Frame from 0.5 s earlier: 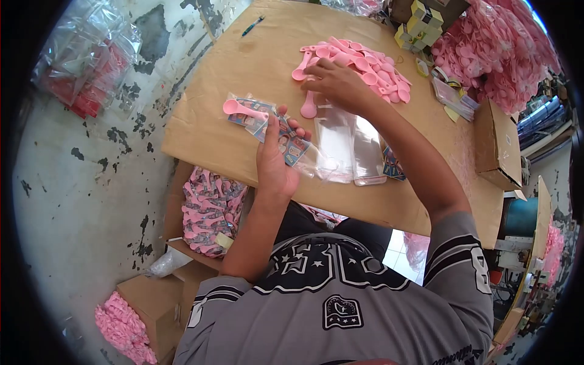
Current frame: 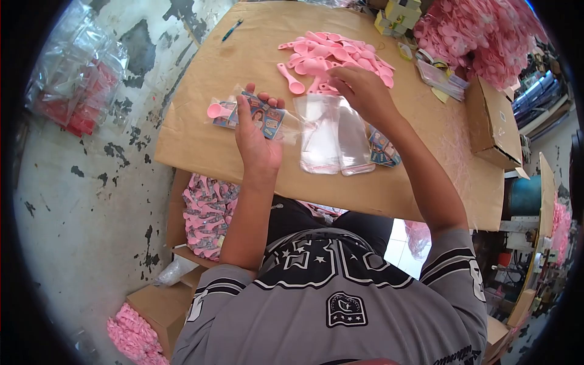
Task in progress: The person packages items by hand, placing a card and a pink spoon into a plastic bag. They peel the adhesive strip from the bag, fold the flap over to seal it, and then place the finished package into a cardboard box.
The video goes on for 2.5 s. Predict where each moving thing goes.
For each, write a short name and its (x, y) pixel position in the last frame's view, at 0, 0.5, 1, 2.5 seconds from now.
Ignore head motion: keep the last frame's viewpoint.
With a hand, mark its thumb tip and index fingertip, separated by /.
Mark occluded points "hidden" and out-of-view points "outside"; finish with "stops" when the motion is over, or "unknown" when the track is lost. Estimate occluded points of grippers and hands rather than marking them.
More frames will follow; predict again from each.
clear plastic bag with printed card: (263, 117) (312, 113) (334, 122) (374, 150)
pink plastic spoon: (321, 72) (347, 153) (348, 134) (383, 126)
left hand: (238, 98)/(253, 86) (293, 90)/(310, 77) (325, 100)/(337, 85) (362, 124)/(369, 110)
right hand: (335, 85)/(331, 73) (367, 173)/(360, 159) (370, 160)/(370, 151) (382, 148)/(386, 127)

